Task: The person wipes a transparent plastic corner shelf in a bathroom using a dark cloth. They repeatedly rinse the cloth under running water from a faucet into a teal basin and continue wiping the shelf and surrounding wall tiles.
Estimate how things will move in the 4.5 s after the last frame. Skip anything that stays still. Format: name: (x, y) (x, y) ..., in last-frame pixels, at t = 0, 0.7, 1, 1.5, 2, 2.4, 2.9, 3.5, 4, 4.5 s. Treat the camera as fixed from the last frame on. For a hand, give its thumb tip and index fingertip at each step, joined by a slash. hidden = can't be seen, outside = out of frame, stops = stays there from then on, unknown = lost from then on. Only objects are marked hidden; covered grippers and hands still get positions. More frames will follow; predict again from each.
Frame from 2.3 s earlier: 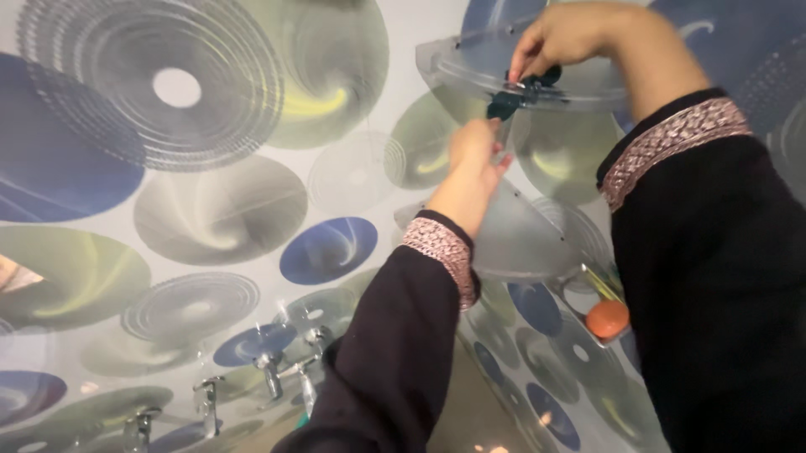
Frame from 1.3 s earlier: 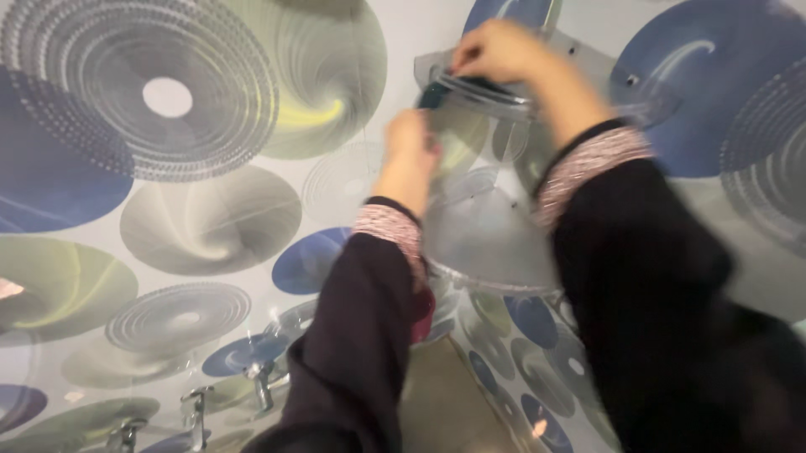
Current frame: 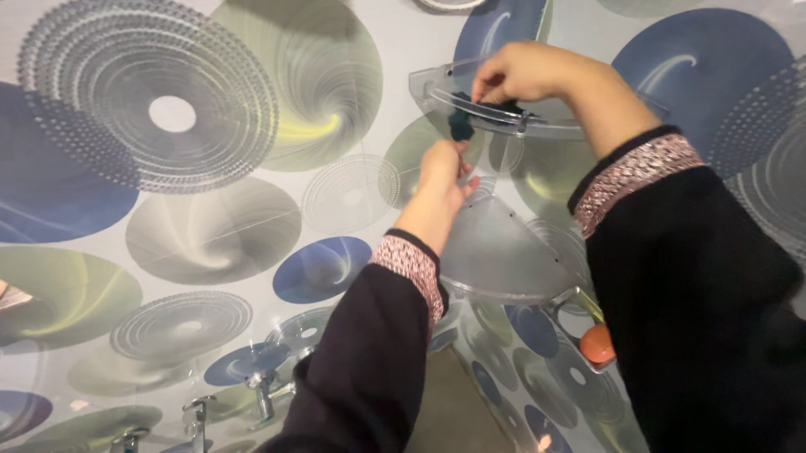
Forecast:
dark green cloth: (471, 113) (524, 110) (548, 108) (559, 111) (553, 115) (585, 131) (527, 133) (577, 132) (561, 135) (529, 132)
left hand: (463, 143)/(461, 145) (531, 168)/(530, 169) (539, 145)/(540, 149) (549, 129)/(548, 138) (538, 120)/(547, 139) (590, 155)/(592, 177) (491, 152)/(502, 168) (531, 158)/(538, 170) (535, 163)/(542, 176) (515, 156)/(519, 166)

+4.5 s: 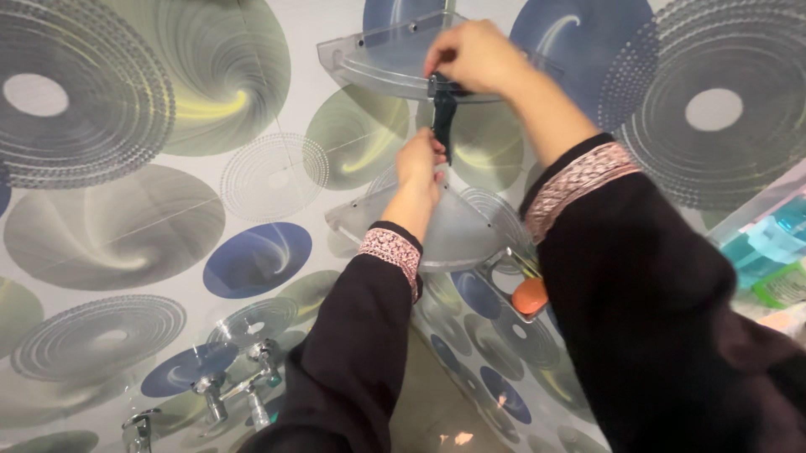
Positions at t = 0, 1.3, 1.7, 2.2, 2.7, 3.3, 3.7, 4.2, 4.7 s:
teal plastic basin: (280, 414) (280, 414) (329, 411) (341, 428) outside outside outside outside outside
left hand: (434, 133)/(439, 143) (356, 345)/(362, 347) (340, 398)/(347, 398) (326, 397)/(331, 395) (336, 385)/(341, 383) (317, 400)/(325, 391) (325, 398)/(321, 401) outside outside
right hand: (446, 69)/(435, 66) (404, 370)/(404, 375) (408, 441)/outside outside outside (343, 404)/(338, 401) (324, 413)/(316, 412) (424, 414)/(434, 388) (458, 420)/(463, 415)

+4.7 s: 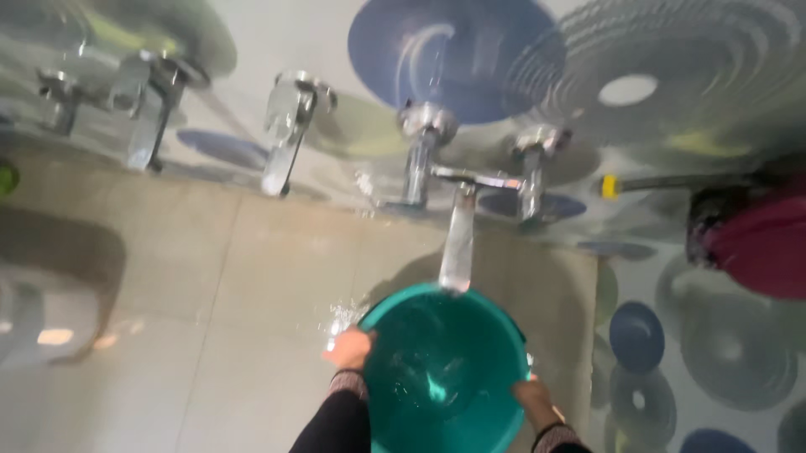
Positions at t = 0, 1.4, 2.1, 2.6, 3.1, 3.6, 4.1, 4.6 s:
teal plastic basin: (442, 371) (341, 356) stops
left hand: (375, 333)/(360, 335) (511, 244)/(499, 217) outside outside unknown
right hand: (511, 382)/(516, 379) (468, 339)/(487, 232) outside outside outside outside outside outside

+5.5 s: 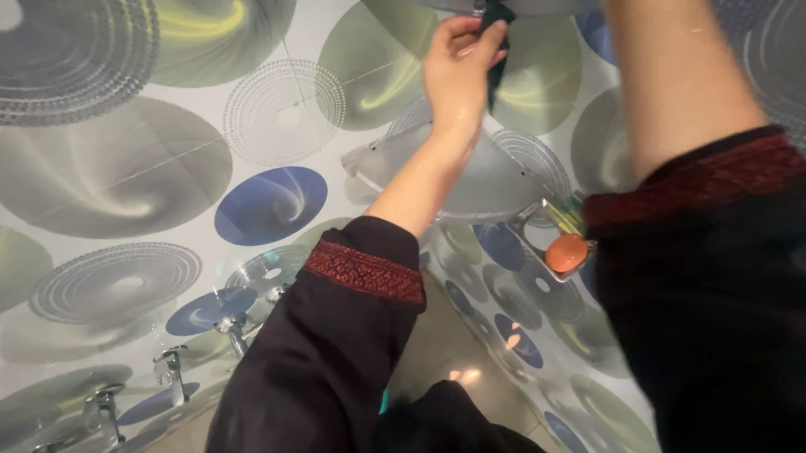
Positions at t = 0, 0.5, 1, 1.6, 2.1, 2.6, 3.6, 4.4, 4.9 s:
dark green cloth: (496, 38) (496, 41) (544, 21) (556, 3) outside outside outside outside outside
left hand: (502, 25)/(485, 19) (493, 18)/(483, 14) (541, 20)/(527, 25) (543, 21)/(524, 16) (555, 51)/(534, 34) outside outside/(513, 33) outside/(515, 43) outside/(507, 41)

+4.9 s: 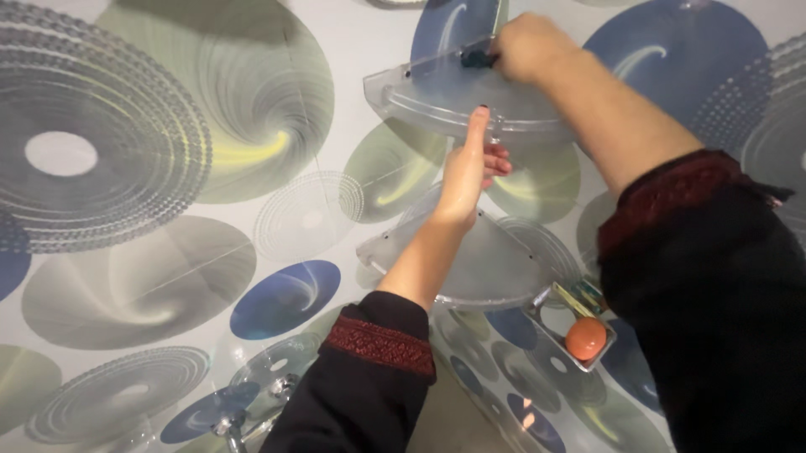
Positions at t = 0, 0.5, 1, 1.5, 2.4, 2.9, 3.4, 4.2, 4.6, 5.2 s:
dark green cloth: (477, 57) (520, 73) (535, 85) (579, 104) (518, 111) (518, 133) (595, 294) (569, 293) (541, 294) (547, 298)
orange soap bar: (586, 337) (586, 337) (586, 337) (586, 337) (586, 337) (586, 337) hidden hidden hidden (509, 348)
left hand: (479, 114)/(503, 154) (483, 117)/(502, 156) (478, 116)/(498, 158) (474, 114)/(495, 155) (469, 119)/(496, 136) (489, 201)/(495, 211) (581, 331)/(566, 312) (545, 292)/(559, 293) (514, 278)/(546, 281) (505, 312)/(509, 315)
right hand: (500, 69)/(490, 56) (547, 85)/(532, 72) (567, 97)/(544, 90) (614, 111)/(600, 99) (520, 137)/(529, 125) (527, 150)/(535, 138) (608, 303)/(612, 298) (556, 314)/(570, 286) (539, 302)/(546, 283) (552, 299)/(549, 290)

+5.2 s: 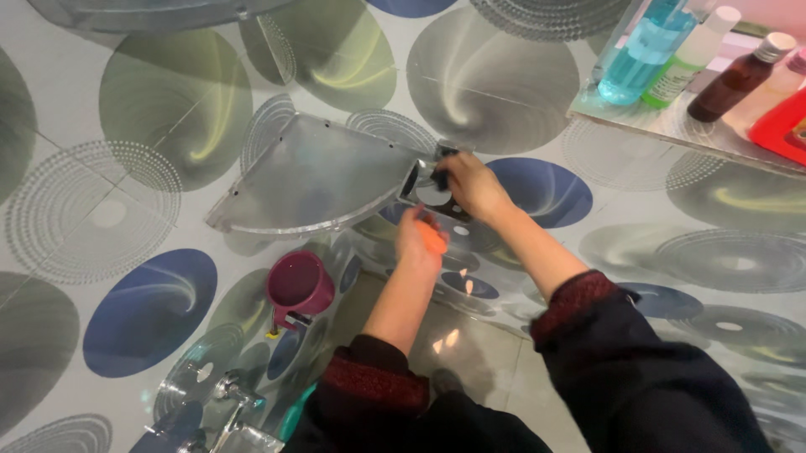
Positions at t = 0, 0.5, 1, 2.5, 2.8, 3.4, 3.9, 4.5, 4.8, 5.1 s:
dark green cloth: (442, 174) (453, 189) (462, 189) (427, 170) (423, 191) (428, 167) (425, 171) (474, 159) (449, 128) (468, 144)
orange soap bar: (431, 238) (432, 246) (471, 241) (469, 239) stops
left hand: (417, 206)/(423, 208) (420, 208)/(422, 207) (429, 207)/(441, 210) (438, 205)/(443, 203) (430, 203)/(436, 201) stops
right hand: (446, 172)/(440, 165) (469, 197)/(459, 186) (481, 196)/(466, 184) (439, 164)/(430, 152) (439, 190)/(419, 185) (440, 170)/(425, 160) (442, 169)/(422, 157) (484, 194)/(481, 174) (468, 158)/(452, 136) (484, 168)/(475, 146)

